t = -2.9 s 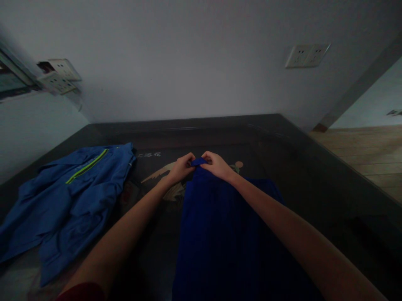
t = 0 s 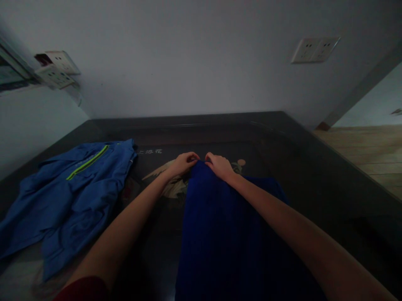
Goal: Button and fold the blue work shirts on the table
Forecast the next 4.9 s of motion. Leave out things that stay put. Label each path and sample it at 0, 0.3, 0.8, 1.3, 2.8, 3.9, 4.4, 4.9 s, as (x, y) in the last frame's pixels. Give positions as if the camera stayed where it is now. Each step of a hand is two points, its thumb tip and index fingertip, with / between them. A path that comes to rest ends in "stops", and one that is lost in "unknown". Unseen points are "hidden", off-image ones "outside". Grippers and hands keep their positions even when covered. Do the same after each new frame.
dark blue work shirt: (232, 234) (233, 234) (232, 232) (233, 235) (231, 233) (229, 239) (235, 252) (241, 260)
left hand: (197, 162)/(199, 160) (196, 164)/(199, 162) (203, 158)/(198, 164) (209, 166)/(206, 169) (204, 161)/(207, 160) (205, 173)/(211, 168) (192, 166)/(197, 161) (205, 190)/(199, 184)
right hand: (206, 163)/(206, 161) (207, 163)/(207, 161) (207, 161)/(214, 165) (207, 188)/(203, 188) (206, 164)/(210, 166) (211, 162)/(209, 152) (253, 163)/(248, 161) (269, 191)/(269, 182)

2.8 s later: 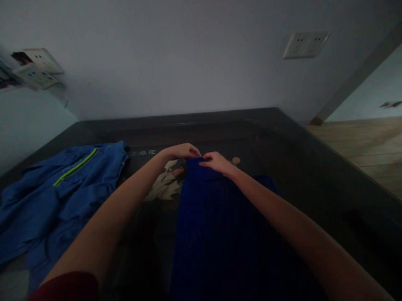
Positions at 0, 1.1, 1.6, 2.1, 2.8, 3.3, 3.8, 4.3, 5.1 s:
dark blue work shirt: (226, 232) (224, 238) (230, 251) (236, 263) outside outside (240, 255) (240, 247) (243, 248)
left hand: (197, 160)/(201, 160) (199, 173)/(204, 167) (185, 167)/(190, 161) (197, 191)/(192, 184) (196, 235)/(204, 221) (196, 160)/(195, 161) (196, 169)/(193, 162) (193, 161)/(193, 155) (192, 157)/(195, 152)
right hand: (200, 164)/(203, 165) (204, 162)/(203, 151) (246, 161)/(241, 159) (262, 189)/(263, 180) (294, 229)/(276, 204) (299, 177)/(292, 168) (251, 174)/(250, 160) (251, 162)/(248, 152) (252, 162)/(248, 153)

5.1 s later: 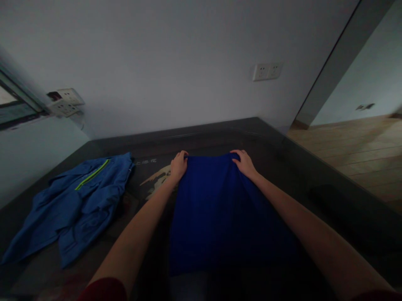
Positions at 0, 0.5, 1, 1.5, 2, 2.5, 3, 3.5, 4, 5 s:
left hand: (186, 160)/(188, 155) (194, 163)/(195, 159) (204, 175)/(203, 162) (204, 175)/(203, 163) (204, 175)/(203, 164) (213, 220)/(220, 205) (211, 222)/(218, 203) (216, 247)/(223, 222) (213, 246)/(223, 226) (175, 259)/(178, 255)
right hand: (234, 160)/(230, 153) (235, 160)/(231, 154) (235, 161)/(231, 154) (221, 172)/(222, 163) (226, 174)/(222, 164) (223, 217)/(215, 195) unknown

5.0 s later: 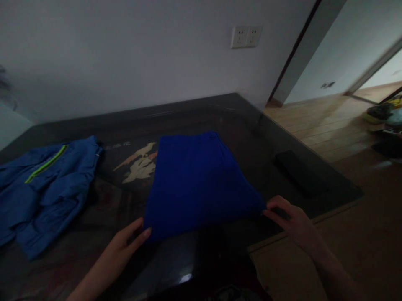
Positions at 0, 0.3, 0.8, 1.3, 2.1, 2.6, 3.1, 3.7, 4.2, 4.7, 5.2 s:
dark blue work shirt: (196, 184) (196, 185) (195, 186) (195, 186) (195, 186) (196, 187) (194, 182) (203, 172) (228, 138) (249, 132) (249, 134)
left hand: (154, 227)/(158, 224) (148, 222)/(145, 225) (187, 187)/(194, 172) (181, 156)/(184, 148) (165, 146)/(167, 140) (160, 145)/(159, 142) unknown
right hand: (260, 210)/(264, 212) (265, 203)/(266, 205) (210, 185)/(205, 169) (198, 157)/(198, 146) (213, 142)/(211, 137) (245, 172)/(242, 164) (229, 174)/(224, 168) (232, 163)/(224, 146) (252, 128)/(240, 117) (270, 125)/(263, 117) (267, 125)/(267, 113)

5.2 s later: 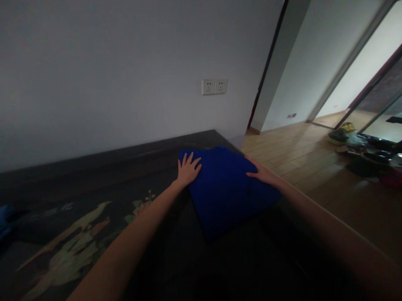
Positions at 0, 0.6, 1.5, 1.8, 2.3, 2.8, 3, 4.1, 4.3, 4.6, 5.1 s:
dark blue work shirt: (226, 186) (232, 183) (231, 176) stops
light blue work shirt: (5, 221) (5, 221) (5, 221) (5, 221) (5, 221) (5, 221) (5, 221) (5, 221) outside outside outside
left hand: (198, 165)/(198, 158) (208, 164)/(208, 158) (254, 207)/(253, 191) (252, 206)/(251, 190) (238, 223)/(250, 206) (243, 218)/(252, 202) (245, 233)/(251, 216) outside outside outside outside
right hand: (246, 173)/(244, 158) (254, 169)/(248, 164) (225, 154)/(226, 148) (226, 156)/(226, 150) (263, 181)/(261, 172) (260, 176)/(257, 168) (244, 181)/(240, 170) (148, 300)/outside outside outside outside

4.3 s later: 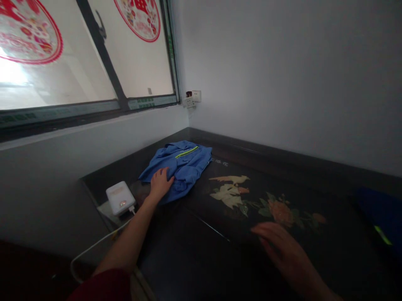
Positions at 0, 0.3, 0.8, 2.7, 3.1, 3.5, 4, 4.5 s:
light blue work shirt: (178, 167) (176, 167) (176, 166) (257, 262) (257, 262) (249, 252) (238, 249) (229, 250)
left hand: (172, 177)/(168, 168) (171, 178)/(167, 171) (169, 180)/(172, 175) unknown
right hand: (261, 241)/(250, 231) (199, 173)/(196, 167) (198, 164)/(199, 159) outside outside outside/(348, 278) outside/(304, 282) (339, 278)/(318, 262)

